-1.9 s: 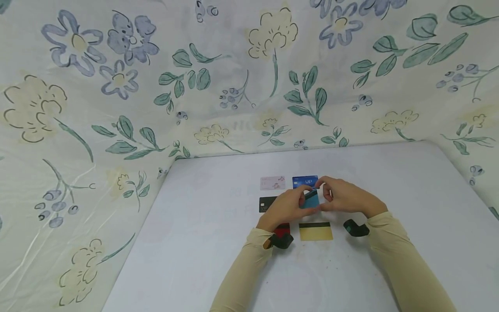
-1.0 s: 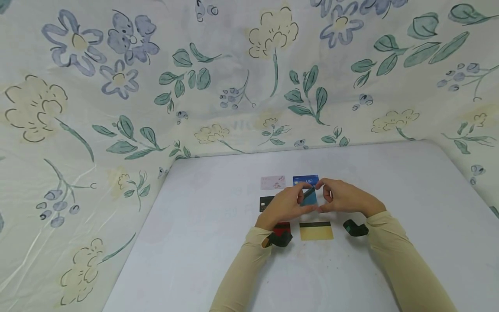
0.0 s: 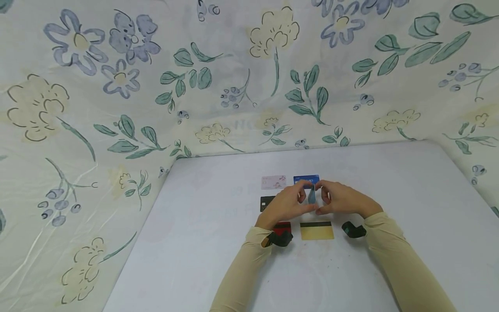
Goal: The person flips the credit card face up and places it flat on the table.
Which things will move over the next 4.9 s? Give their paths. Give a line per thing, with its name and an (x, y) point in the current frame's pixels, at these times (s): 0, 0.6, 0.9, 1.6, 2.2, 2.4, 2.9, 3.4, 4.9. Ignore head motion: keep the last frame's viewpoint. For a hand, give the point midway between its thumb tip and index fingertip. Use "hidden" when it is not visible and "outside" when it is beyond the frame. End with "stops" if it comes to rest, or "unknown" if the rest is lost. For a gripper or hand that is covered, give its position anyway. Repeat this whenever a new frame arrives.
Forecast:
left hand: (302, 196) (302, 196) (302, 195) (299, 192) (297, 191) (295, 191) (292, 193) (291, 195) (288, 199)

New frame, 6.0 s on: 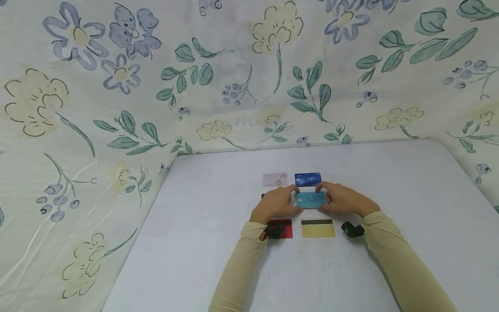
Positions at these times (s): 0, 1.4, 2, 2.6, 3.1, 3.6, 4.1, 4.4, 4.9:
left hand: (288, 200) (284, 193) (275, 189) (259, 205) (255, 216) (253, 225) stops
right hand: (303, 200) (302, 191) (296, 188) (285, 202) (278, 215) (276, 226) stops

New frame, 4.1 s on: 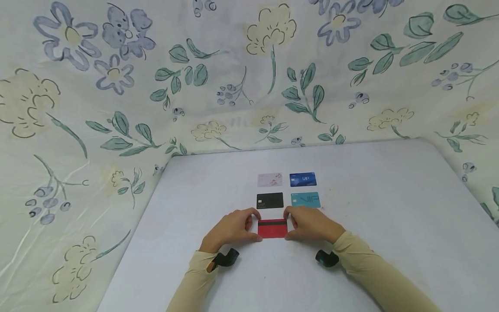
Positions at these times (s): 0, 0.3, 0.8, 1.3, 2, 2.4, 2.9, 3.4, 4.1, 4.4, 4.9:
left hand: (248, 228) (248, 228) (247, 228) (247, 229) (247, 229) (248, 229) (254, 226) (261, 227) (264, 227) (264, 226) (263, 223)

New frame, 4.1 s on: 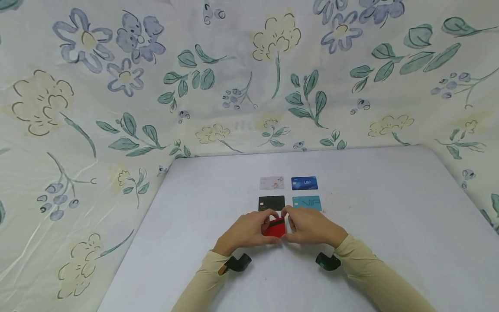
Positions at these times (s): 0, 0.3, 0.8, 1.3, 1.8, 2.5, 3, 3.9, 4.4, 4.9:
left hand: (266, 229) (266, 228) (265, 225) (265, 223) (265, 222) (267, 220) (264, 218) (254, 218) (251, 220) (249, 223)

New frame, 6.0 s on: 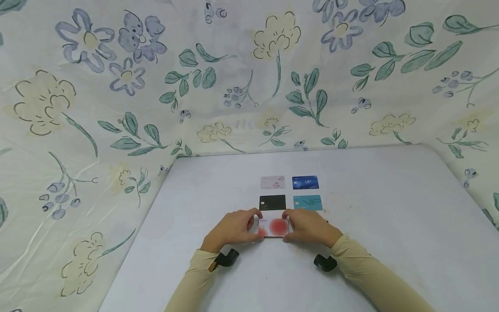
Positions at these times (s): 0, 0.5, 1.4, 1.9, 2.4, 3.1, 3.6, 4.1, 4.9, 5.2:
left hand: (249, 227) (250, 226) (251, 224) (255, 216) (270, 210) (284, 221) (287, 225) stops
right hand: (270, 229) (270, 228) (272, 223) (281, 207) (297, 205) (303, 220) (310, 226) stops

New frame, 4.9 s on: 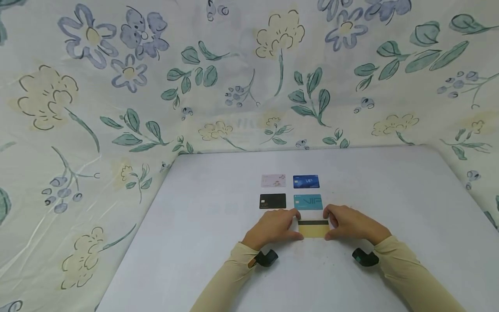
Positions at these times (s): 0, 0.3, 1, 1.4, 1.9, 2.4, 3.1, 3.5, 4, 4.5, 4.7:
left hand: (287, 227) (288, 227) (289, 228) (290, 228) (289, 227) (288, 226) (293, 225) (297, 225) stops

